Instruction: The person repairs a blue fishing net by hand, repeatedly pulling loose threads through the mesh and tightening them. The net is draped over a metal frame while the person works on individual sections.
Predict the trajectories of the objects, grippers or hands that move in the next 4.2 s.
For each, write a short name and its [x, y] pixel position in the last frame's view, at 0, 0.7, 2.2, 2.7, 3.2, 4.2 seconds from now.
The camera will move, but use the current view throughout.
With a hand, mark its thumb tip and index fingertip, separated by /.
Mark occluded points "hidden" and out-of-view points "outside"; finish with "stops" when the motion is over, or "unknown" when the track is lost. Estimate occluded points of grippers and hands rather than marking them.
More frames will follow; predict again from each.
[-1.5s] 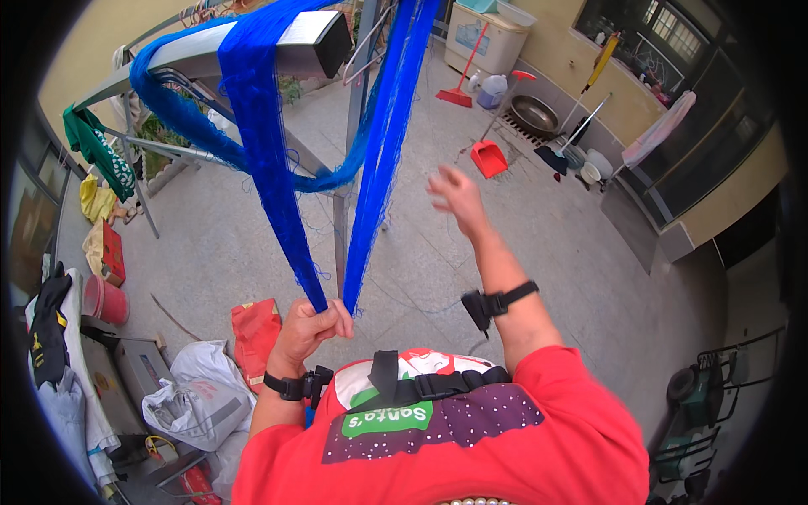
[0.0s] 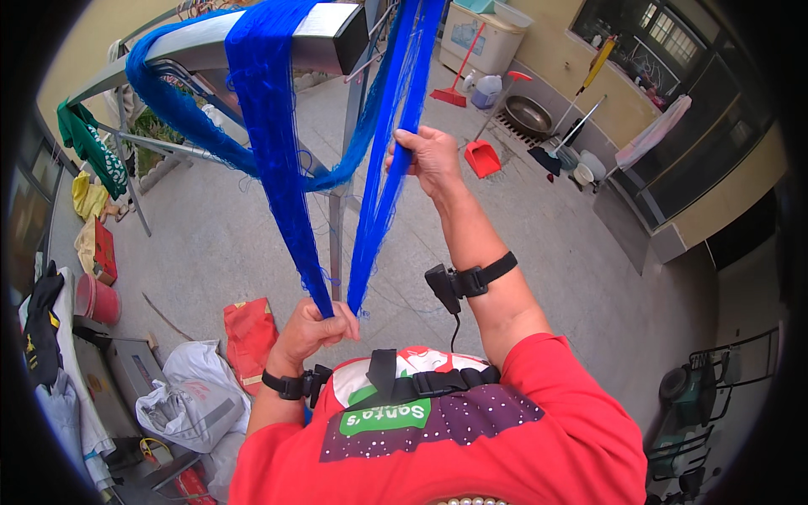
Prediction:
blue fishing net: [276, 164] [306, 157] [296, 149] [312, 147] [311, 152] [290, 150]
left hand: [344, 320]/[345, 334] [335, 309]/[348, 328] [300, 259]/[327, 247] [261, 215]/[281, 206] [279, 277]/[298, 293] [303, 281]/[319, 297]
right hand: [399, 131]/[397, 136] [431, 152]/[427, 155] [279, 288]/[269, 284] [284, 288]/[272, 276] [296, 285]/[280, 264] [359, 198]/[358, 209]

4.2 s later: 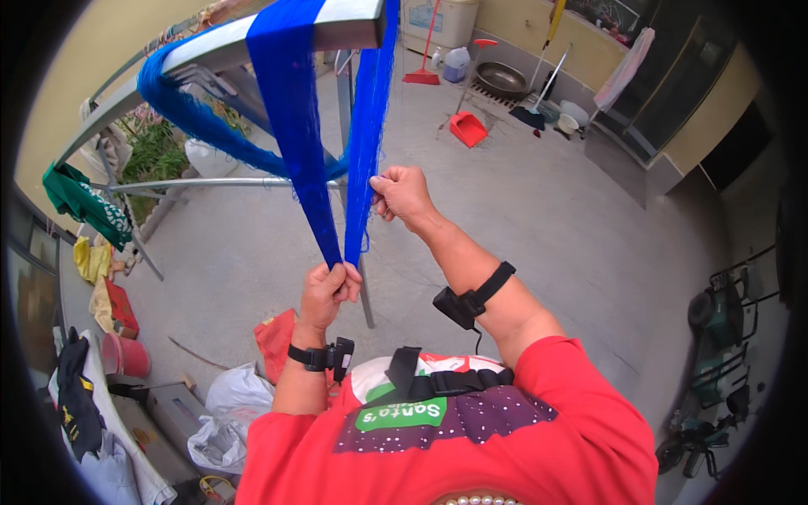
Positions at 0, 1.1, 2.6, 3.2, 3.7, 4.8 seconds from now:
blue fishing net: [300, 145] [348, 139] [345, 150] [335, 157] [335, 162] [312, 141]
left hand: [340, 263]/[358, 276] [367, 274]/[370, 279] [354, 263]/[372, 278] [347, 270]/[369, 280] [340, 289]/[356, 305] [305, 252]/[327, 269]
right hand: [374, 177]/[375, 188] [388, 156]/[388, 166] [365, 213]/[368, 219] [412, 229]/[410, 237] [414, 217]/[397, 234] [429, 245]/[428, 251]

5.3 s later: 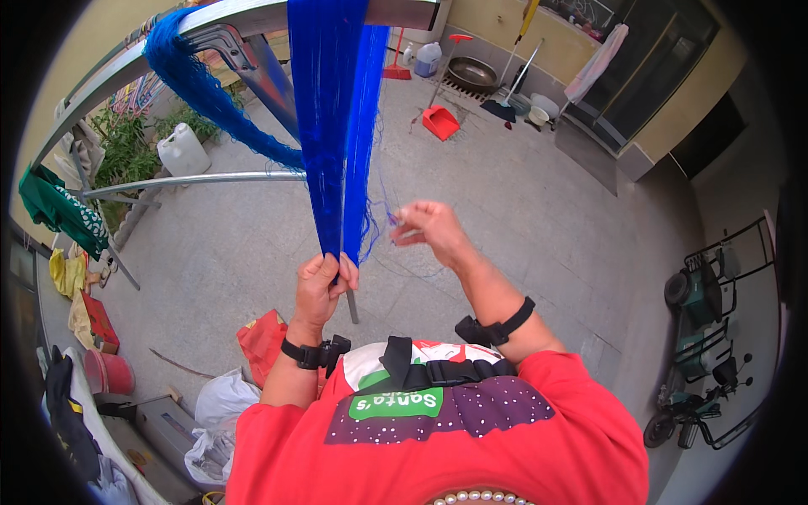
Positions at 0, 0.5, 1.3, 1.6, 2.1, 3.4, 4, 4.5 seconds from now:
blue fishing net: [326, 139] [331, 139] [331, 140] [337, 142] [339, 146] [339, 146] [346, 140] [339, 138]
left hand: [329, 255]/[345, 276] [332, 252]/[351, 271] [330, 249]/[351, 265] [334, 252]/[354, 273] [338, 251]/[357, 271] [339, 246]/[356, 267] [377, 238]/[375, 242] [365, 230]/[367, 236]
right hand: [402, 208]/[398, 214] [371, 122]/[373, 126] [441, 127]/[436, 137] [434, 119]/[425, 133] [384, 177]/[386, 183] [423, 225]/[415, 224] [400, 189]/[395, 195] [412, 192]/[405, 200]

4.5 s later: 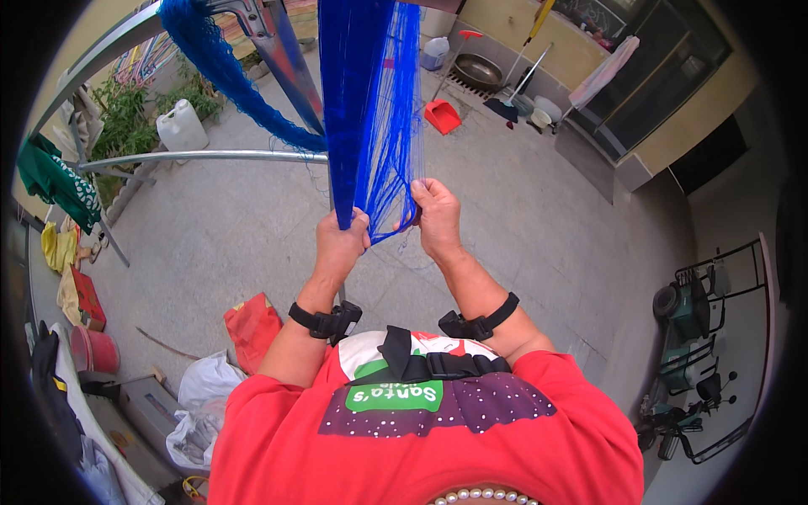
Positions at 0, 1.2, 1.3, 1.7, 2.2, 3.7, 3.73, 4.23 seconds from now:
left hand: [365, 216]/[367, 221] [372, 226]/[372, 230] [362, 222]/[364, 226] [348, 213]/[350, 219] [357, 226]/[359, 230] [359, 235]/[360, 242] [361, 235]/[361, 243] [379, 233]/[379, 245]
right hand: [416, 181]/[408, 188] [390, 172]/[387, 179] [400, 173]/[398, 183] [428, 179]/[419, 187] [442, 171]/[429, 179] [461, 147]/[458, 153] [464, 146]/[459, 153] [383, 173]/[382, 179]

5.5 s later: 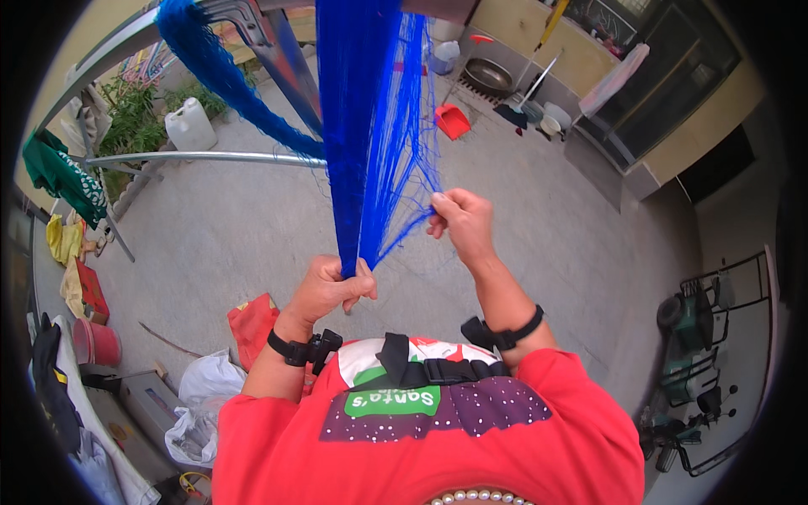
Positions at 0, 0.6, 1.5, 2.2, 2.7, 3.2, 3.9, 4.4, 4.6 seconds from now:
blue fishing net: [348, 139] [348, 118] [353, 121] [349, 123] [352, 126] [355, 126] [351, 129] stops
left hand: [367, 275]/[369, 286] [379, 238]/[378, 237] [366, 232]/[368, 239] [370, 250]/[372, 255] [385, 247]/[381, 248] [383, 244]/[385, 240] stops
right hand: [440, 197]/[437, 209] [433, 197]/[435, 213] [426, 124]/[426, 131] [444, 135]/[445, 147] [438, 147]/[438, 155] [396, 168]/[398, 168] [456, 163]/[448, 163] [407, 158]/[396, 163] [428, 152]/[414, 164]

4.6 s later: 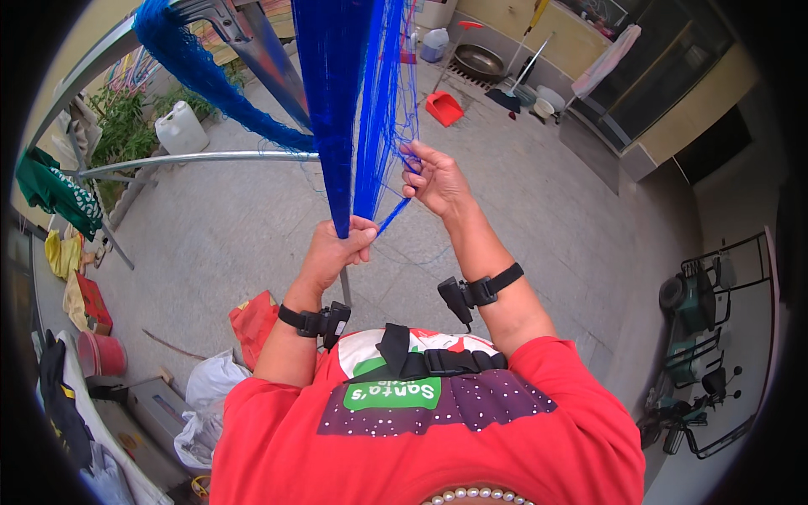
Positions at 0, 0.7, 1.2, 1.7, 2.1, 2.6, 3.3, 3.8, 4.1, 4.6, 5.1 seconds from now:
blue fishing net: [333, 120] [336, 123] [335, 127] [332, 126] [318, 121] [320, 118] [336, 130] [321, 130] [315, 129] [334, 125] [322, 118]
left hand: [374, 231]/[374, 231] [382, 240]/[379, 240] [379, 260]/[371, 265] [373, 255]/[370, 260] [369, 244]/[368, 248] [375, 259]/[370, 263] [386, 261]/[382, 263] [359, 232]/[361, 219] [348, 228]/[354, 222] [382, 238]/[382, 236] [349, 217]/[344, 212]
right hand: [419, 139]/[405, 151] [410, 166]/[404, 166] [424, 138]/[422, 129] [412, 119]/[405, 115] [504, 134]/[497, 135] [519, 142]/[513, 138] [378, 180]/[377, 190] [411, 185]/[410, 199] [423, 194]/[417, 203] [406, 161]/[399, 172] [414, 170]/[412, 176]

